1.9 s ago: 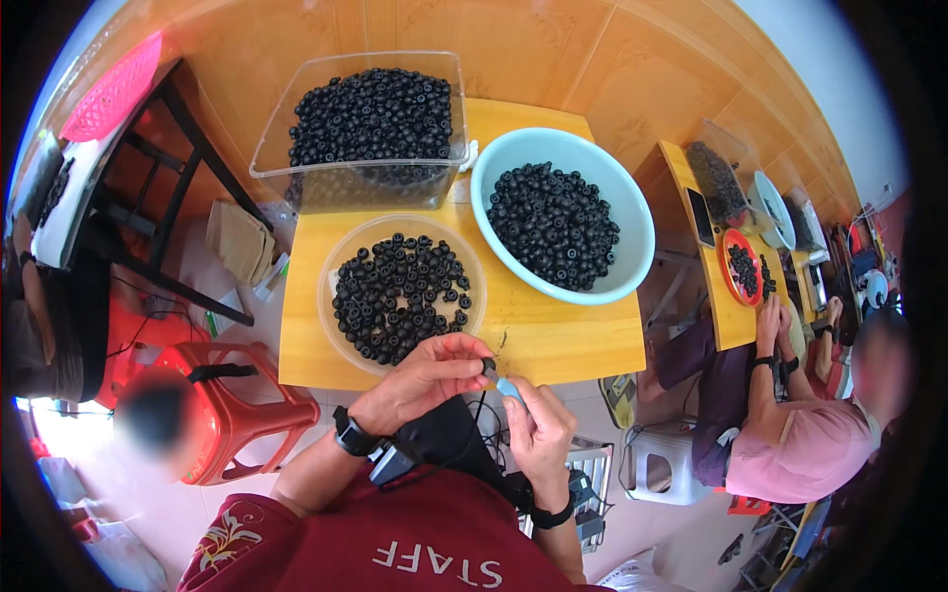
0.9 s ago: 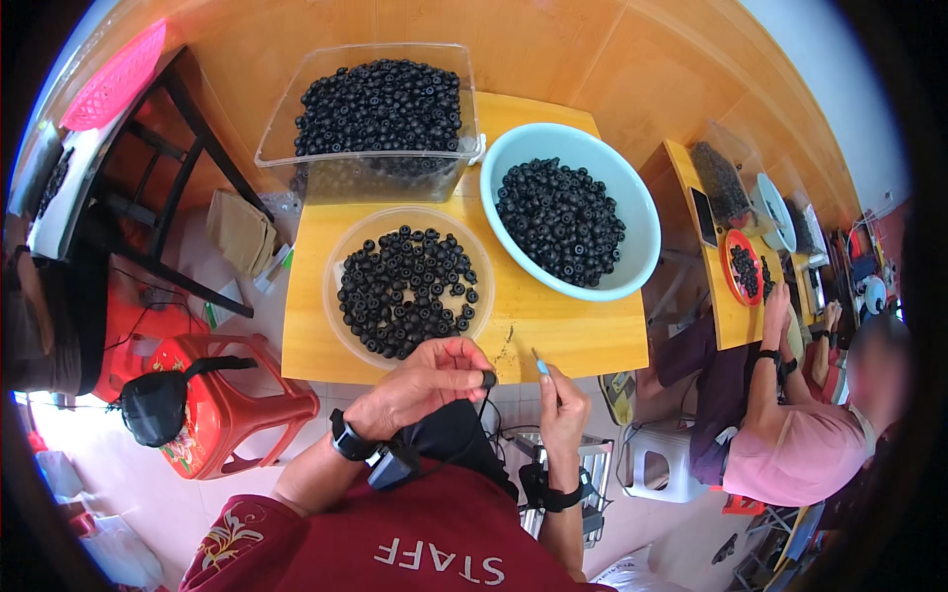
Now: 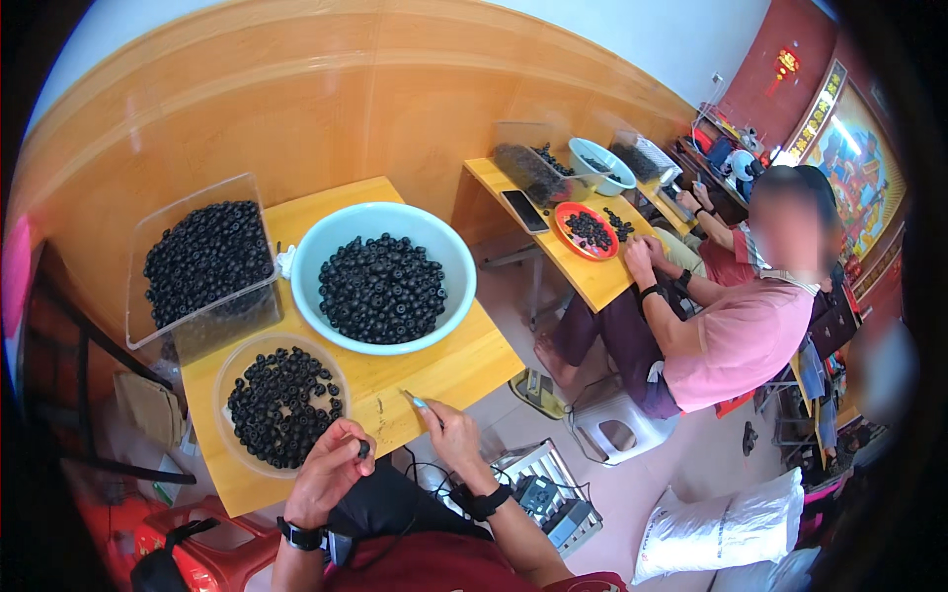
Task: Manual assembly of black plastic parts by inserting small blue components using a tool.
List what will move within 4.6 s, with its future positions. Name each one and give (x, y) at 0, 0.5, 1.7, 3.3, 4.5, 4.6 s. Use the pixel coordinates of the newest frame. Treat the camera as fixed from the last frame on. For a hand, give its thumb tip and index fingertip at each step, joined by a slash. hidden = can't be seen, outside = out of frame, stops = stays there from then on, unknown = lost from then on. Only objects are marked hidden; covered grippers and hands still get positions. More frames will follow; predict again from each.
blue-handled craft knife: (419, 404) (431, 406) (435, 401) (388, 449) stops
left hand: (353, 444)/(357, 435) (353, 300)/(354, 280) (327, 441)/(320, 427) (353, 439)/(358, 429) stops
right hand: (422, 410)/(424, 403) (434, 412)/(434, 403) (440, 408)/(439, 399) (394, 457)/(390, 444) stops

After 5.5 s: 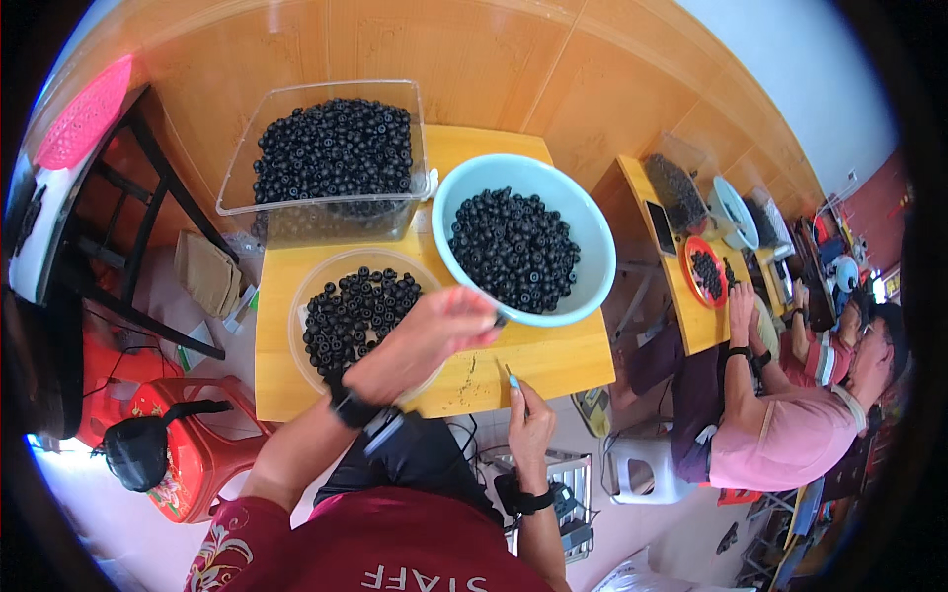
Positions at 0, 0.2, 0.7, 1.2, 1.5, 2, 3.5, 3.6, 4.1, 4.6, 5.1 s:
blue-handled craft knife: (514, 382) (515, 382) (519, 378) (518, 378) (518, 378) (517, 376) (519, 375) (519, 375) (519, 376) (518, 375) (489, 409)
small black plastic wheel: hidden hidden hidden hidden (392, 344) (431, 380) hidden hidden (290, 360) stops
left hand: (488, 319)/(493, 308) (506, 239)/(507, 213) (345, 350)/(349, 334) (374, 351)/(380, 335) (386, 338)/(392, 333) (430, 390)/(440, 368) (294, 352)/(293, 331) (332, 349)/(336, 332) (406, 363)/(408, 352) (379, 344)/(385, 329) (443, 385)/(454, 372)
right hand: (518, 391)/(518, 382) (519, 389)/(518, 377) (521, 388)/(521, 378) (522, 386)/(522, 375) (521, 386)/(522, 375) (521, 386)/(521, 375) (522, 385)/(522, 377) (522, 384)/(522, 375) (523, 385)/(521, 377) (522, 384)/(522, 375) (495, 417)/(495, 401)

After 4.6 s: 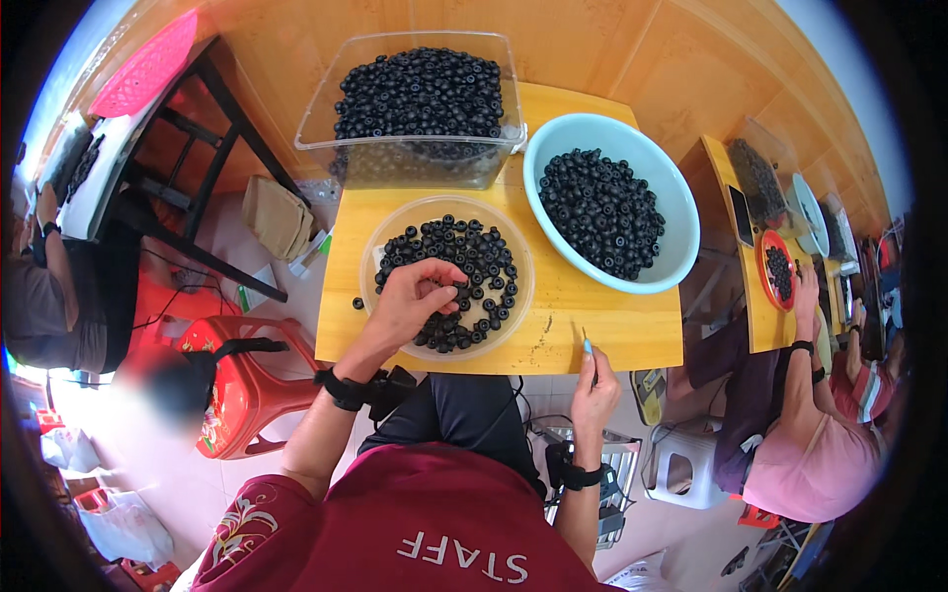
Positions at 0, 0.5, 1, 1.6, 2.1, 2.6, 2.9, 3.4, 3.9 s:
blue-handled craft knife: (587, 346) (557, 374) (555, 376) (574, 356) (560, 376) (583, 361) (588, 364) (572, 366) (573, 373)
small black plastic wheel: hidden (527, 345) (545, 353) (543, 378) (537, 353) (545, 360) hidden hidden hidden
left hand: (453, 295)/(461, 280) (515, 343)/(528, 332) (534, 350)/(544, 341) (534, 375)/(543, 365) (526, 351)/(534, 340) (535, 357)/(543, 348) (620, 237)/(623, 219) (478, 312)/(483, 296) (487, 311)/(489, 305)
right hand: (589, 356)/(590, 346) (561, 384)/(565, 367) (553, 386)/(560, 372) (576, 367)/(578, 355) (560, 385)/(564, 370) (586, 371)/(589, 362) (589, 376)/(590, 363) (575, 376)/(577, 362) (574, 381)/(578, 368)

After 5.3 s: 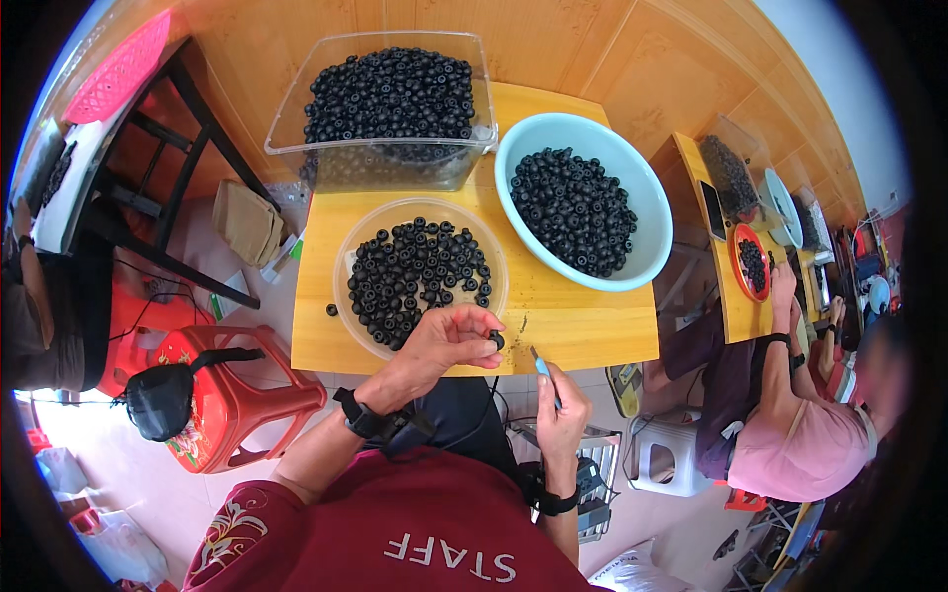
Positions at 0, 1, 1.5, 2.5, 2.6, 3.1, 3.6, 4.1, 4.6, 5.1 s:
blue-handled craft knife: (542, 367) (516, 377) (517, 374) (536, 366) (537, 366) (548, 391) (567, 389) (537, 366) (534, 370) (509, 375)
small black plastic wheel: (496, 340) (501, 355) (502, 353) (493, 353) (490, 347) (545, 270) hidden hidden hidden hidden
small black plastic wheel: hidden hidden hidden hidden hidden hidden hidden hidden (461, 304) (491, 351)
left hand: (494, 345)/(499, 329) (488, 355)/(498, 342) (490, 353)/(496, 343) (481, 352)/(483, 340) (479, 347)/(481, 336) (537, 266)/(537, 259) (491, 261)/(496, 243) (439, 299)/(448, 288) (457, 311)/(459, 297) (480, 354)/(490, 336)
right hand: (545, 376)/(547, 364) (514, 386)/(521, 370) (517, 382)/(524, 366) (538, 377)/(546, 362) (542, 375)/(550, 364) (558, 384)/(544, 398) (570, 398)/(558, 410) (542, 382)/(538, 366) (541, 382)/(541, 366) (516, 390)/(519, 365)

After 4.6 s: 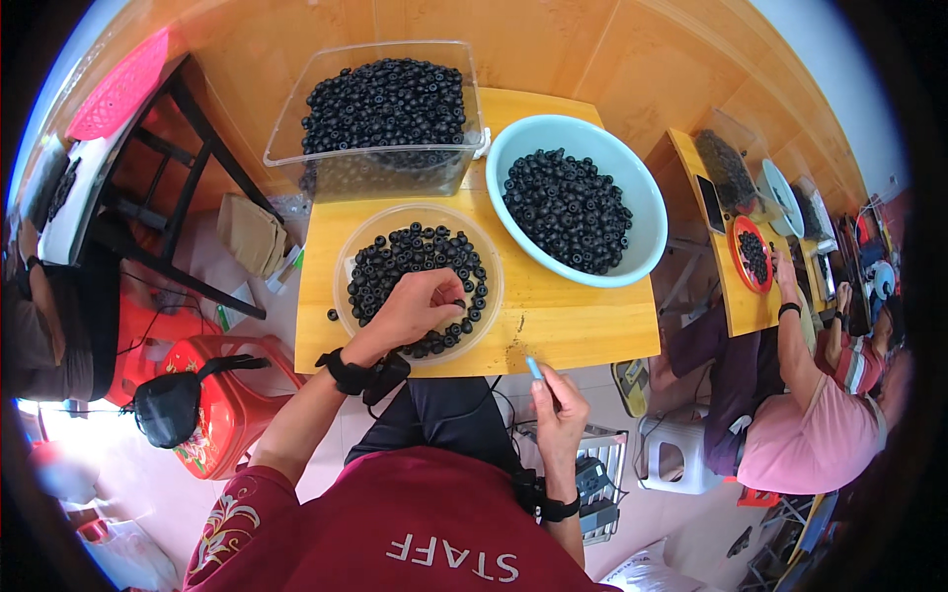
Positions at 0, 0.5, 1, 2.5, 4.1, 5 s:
blue-handled craft knife: (533, 369) (506, 373) (508, 373) (529, 369) (528, 374) (522, 381)
round clear plastic bowl: (418, 283) (418, 283) (418, 283) (418, 283) (441, 290) (441, 289)
small black plastic wheel: (459, 305) (487, 350) (487, 354) (321, 313) hidden hidden
left hand: (455, 312)/(457, 299) (477, 353)/(487, 335) (477, 356)/(479, 343) (327, 319)/(319, 306) (374, 287)/(361, 252) (450, 322)/(459, 307)
right hand: (541, 380)/(540, 365) (514, 388)/(516, 363) (513, 387)/(515, 362) (536, 381)/(536, 364) (521, 385)/(529, 365) (519, 389)/(524, 372)

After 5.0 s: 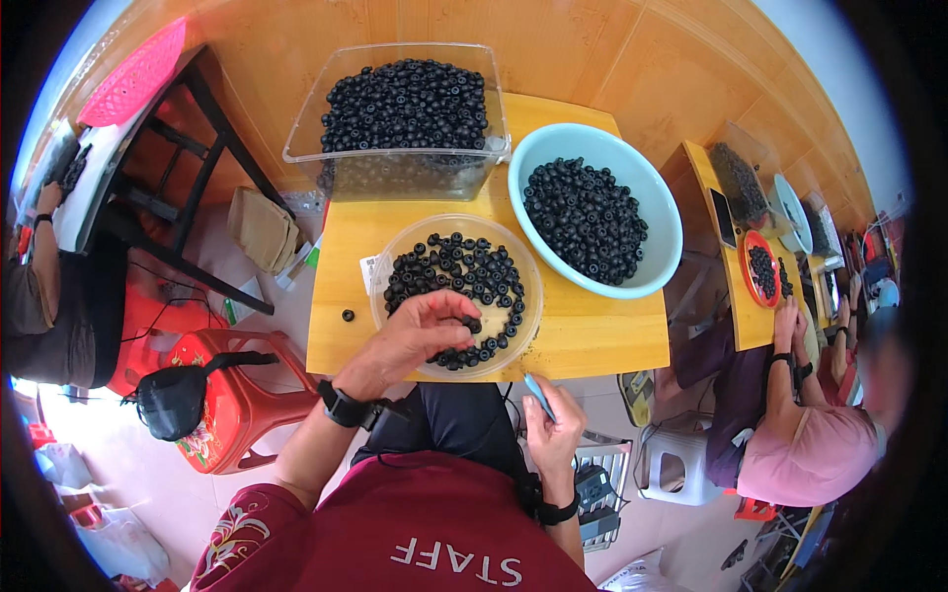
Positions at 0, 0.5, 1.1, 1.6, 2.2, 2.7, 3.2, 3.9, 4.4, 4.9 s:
blue-handled craft knife: (533, 388) (529, 382) (537, 378) (569, 383) (583, 398) (551, 390) (549, 392) (528, 380) (541, 382) (570, 377)
small black plastic wheel: (472, 326) (512, 352) (523, 357) (534, 363) hidden hidden hidden hidden hidden hidden
small black plastic wheel: hidden hidden hidden hidden hidden hidden hidden (509, 354) (527, 361) (532, 368)
left hand: (466, 328)/(475, 313) (503, 348)/(515, 338) (511, 354)/(520, 346) (523, 359)/(529, 352) (573, 234)/(579, 222) (456, 317)/(461, 309) (470, 333)/(478, 327) (501, 357)/(508, 337) (518, 363)/(521, 352) (524, 368)/(527, 358)
right hand: (530, 396)/(535, 379) (531, 394)/(538, 375) (538, 391)/(546, 370) (570, 394)/(578, 376) (582, 411)/(587, 394) (553, 401)/(558, 385) (550, 404)/(555, 387) (527, 392)/(536, 373) (541, 392)/(550, 371) (572, 389)/(576, 372)

